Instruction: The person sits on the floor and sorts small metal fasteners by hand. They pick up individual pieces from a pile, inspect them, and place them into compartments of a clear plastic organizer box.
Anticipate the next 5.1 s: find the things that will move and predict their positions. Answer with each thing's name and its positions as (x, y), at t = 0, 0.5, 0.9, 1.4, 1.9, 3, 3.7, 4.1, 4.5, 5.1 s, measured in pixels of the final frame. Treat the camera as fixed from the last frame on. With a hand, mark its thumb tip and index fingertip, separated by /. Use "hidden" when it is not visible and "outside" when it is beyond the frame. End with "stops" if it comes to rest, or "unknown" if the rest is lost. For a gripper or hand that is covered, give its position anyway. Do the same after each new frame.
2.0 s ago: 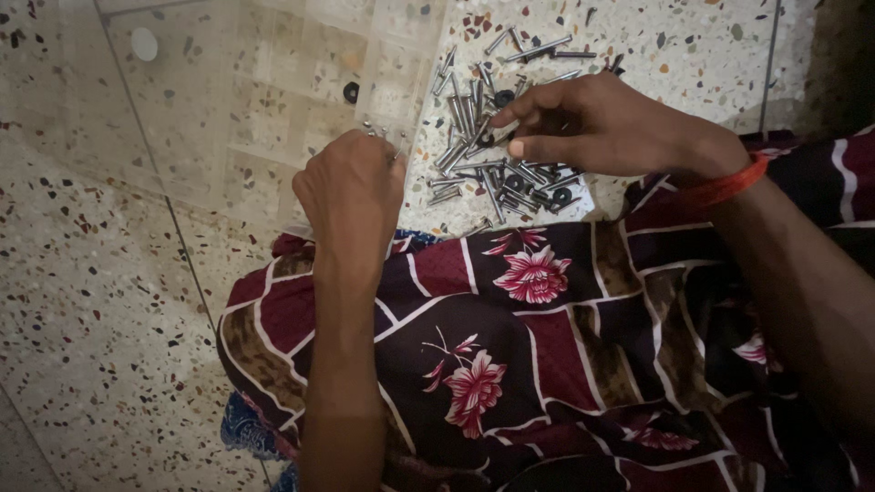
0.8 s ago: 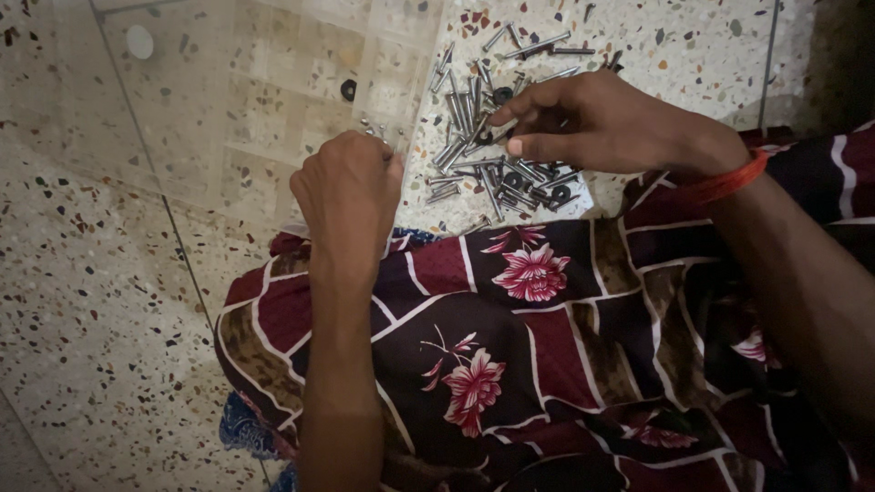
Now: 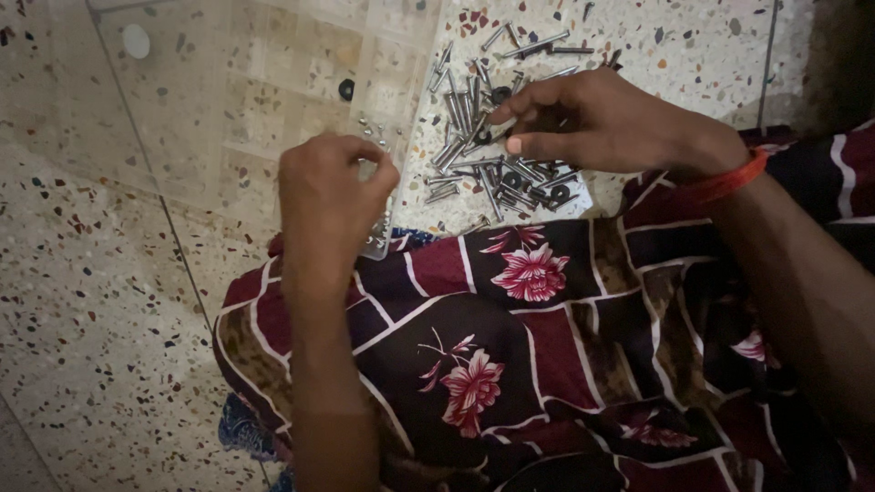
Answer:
tiny silver screw: hidden (466, 196) (502, 200) (523, 188) hidden hidden hidden hidden hidden hidden
left hand: (386, 158)/(382, 149) (463, 210)/(462, 199) (503, 209)/(499, 204) (520, 193)/(527, 198) (334, 145)/(356, 145) (293, 116)/(299, 95) (297, 113)/(303, 90) stops
right hand: (512, 154)/(495, 118) (508, 201)/(486, 173) (527, 208)/(508, 195) (547, 199)/(533, 183) (508, 146)/(508, 140) (422, 166)/(399, 165) (431, 172)/(393, 166) (435, 170)/(398, 164) (435, 166)/(399, 160) (435, 154)/(402, 156)

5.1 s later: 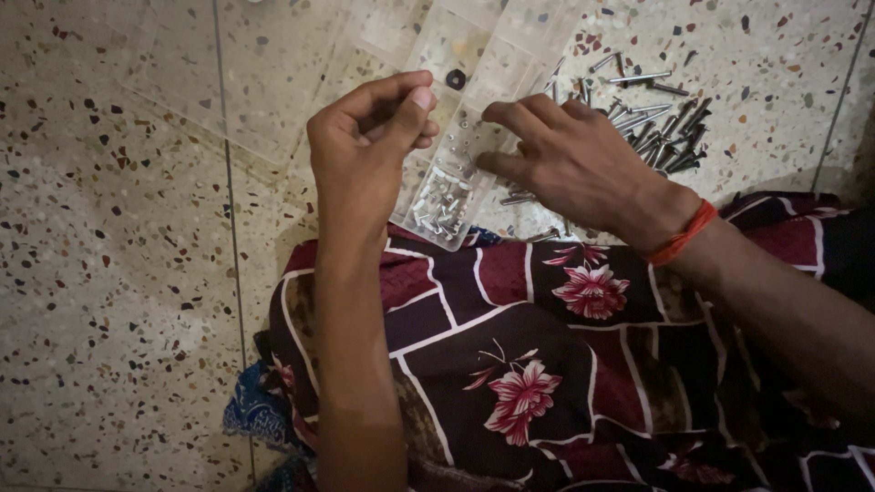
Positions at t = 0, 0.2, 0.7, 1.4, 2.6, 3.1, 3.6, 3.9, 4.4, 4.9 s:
right hand: (514, 163)/(480, 159) (509, 167)/(471, 162) (507, 169)/(477, 162) (509, 148)/(500, 138) (504, 128)/(520, 129) (499, 135)/(514, 129) (502, 130)/(511, 127) (504, 135)/(502, 132) (513, 134)/(501, 131) (502, 135)/(508, 127)

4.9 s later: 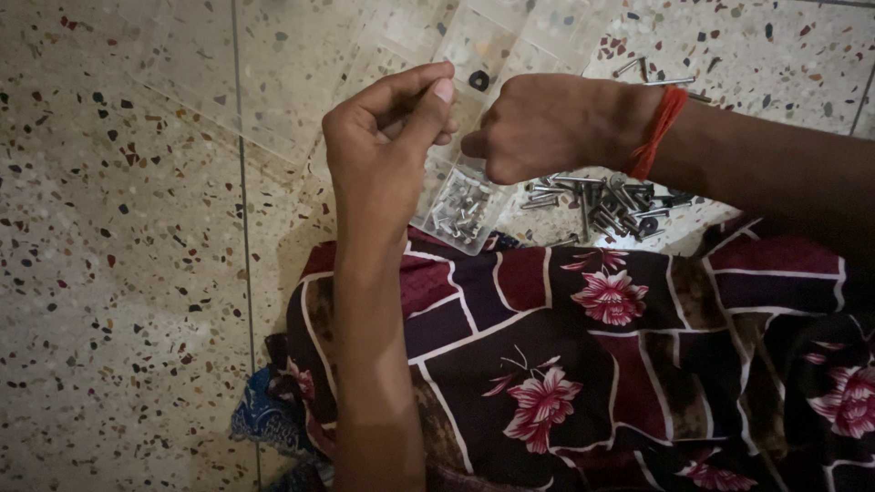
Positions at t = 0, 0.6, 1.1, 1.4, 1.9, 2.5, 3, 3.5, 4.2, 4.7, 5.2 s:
tiny silver fastener: hidden hidden hidden hidden hidden (512, 87) (522, 125) (513, 126) hidden hidden hidden
left hand: (447, 89)/(447, 66) (450, 86)/(449, 63) (452, 88)/(451, 65) (451, 88)/(450, 65) (448, 85)/(448, 62) (488, 118)/(493, 92) (508, 133)/(523, 126) (504, 132)/(514, 127) (438, 99)/(441, 76) (448, 87)/(448, 72) (455, 88)/(448, 67)
right hand: (516, 134)/(524, 127) (531, 130)/(516, 131) (522, 128)/(512, 126) (524, 137)/(515, 131) (535, 139)/(539, 132) (531, 93)/(526, 80) (529, 122)/(536, 110) (529, 137)/(526, 119) (506, 176)/(514, 155) (499, 168)/(504, 160) (497, 166)/(502, 161)

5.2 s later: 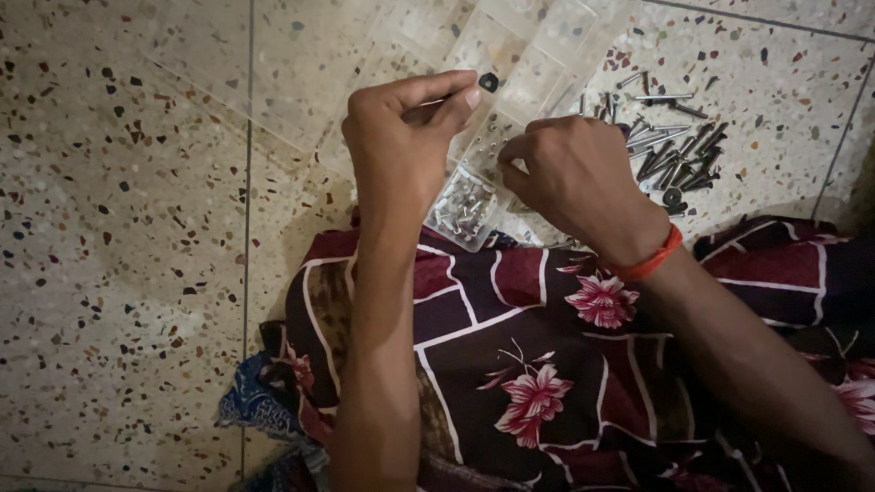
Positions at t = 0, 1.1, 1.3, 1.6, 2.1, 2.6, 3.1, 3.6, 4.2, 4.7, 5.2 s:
left hand: (474, 92)/(468, 72) (478, 101)/(474, 82) (479, 97)/(474, 81) (477, 97)/(472, 79) (498, 109)/(500, 80) (511, 98)/(504, 75) (447, 52)/(443, 40) (454, 53)/(451, 44) stops
right hand: (504, 169)/(508, 164) (511, 165)/(512, 165) (509, 167)/(511, 164) (519, 157)/(522, 155) (519, 130)/(523, 110) (525, 121)/(531, 109) (524, 156)/(529, 144) (514, 154)/(518, 150) stops

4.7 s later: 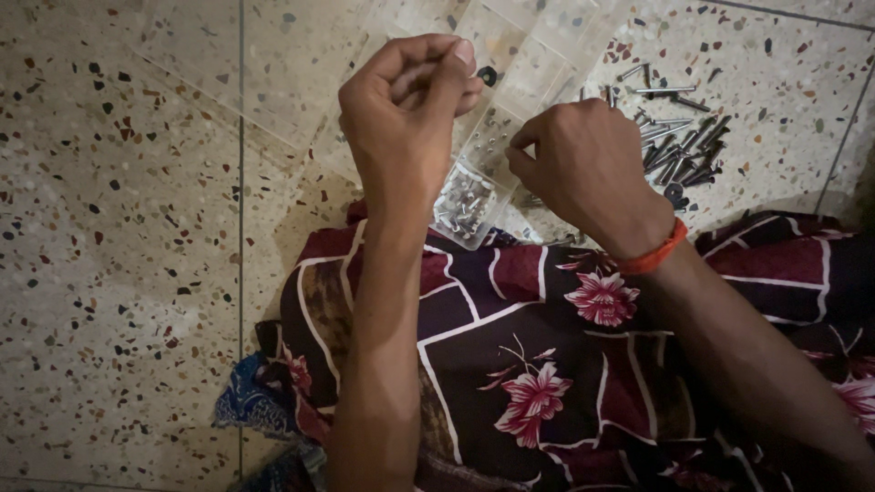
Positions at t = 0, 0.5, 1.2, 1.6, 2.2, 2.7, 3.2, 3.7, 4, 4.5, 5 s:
tiny metal screw: hidden hidden hidden hidden hidden hidden hidden hidden (722, 66) (651, 147) (661, 161)
left hand: (459, 51)/(456, 41) (458, 49)/(456, 39) (468, 29)/(471, 34) (442, 9)/(454, 8) (623, 145)/(616, 134) (631, 201)/(621, 193) (614, 215)/(610, 209) (609, 191)/(610, 181) (638, 187)/(634, 166) (643, 164)/(646, 147) (653, 182)/(651, 169)
right hand: (521, 152)/(524, 147) (516, 153)/(522, 145) (607, 103)/(622, 92) (678, 183)/(683, 148) (729, 95)/(728, 77) (739, 88)/(730, 60) (718, 92)/(712, 79) (718, 94)/(714, 88) (731, 73)/(734, 64) (669, 153)/(669, 138) (670, 173)/(667, 154)

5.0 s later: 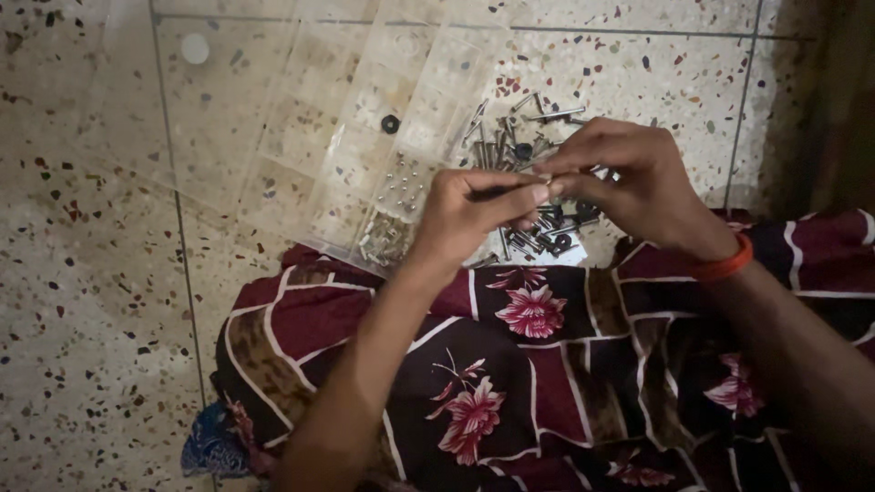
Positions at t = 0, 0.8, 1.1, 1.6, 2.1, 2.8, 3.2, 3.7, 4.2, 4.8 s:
tiny metal screw: (544, 178) (518, 194) (520, 179) hidden hidden hidden hidden hidden hidden hidden
left hand: (537, 196)/(541, 185) (512, 207)/(515, 202) (436, 147)/(447, 140) (291, 99)/(317, 83) (309, 96)/(343, 79) (303, 88)/(341, 71) stops
right hand: (556, 187)/(546, 171) (536, 206)/(532, 195) (532, 189)/(534, 181) (466, 186)/(472, 171) (454, 172)/(462, 169) (445, 169)/(455, 167) (445, 176)/(455, 169) stops

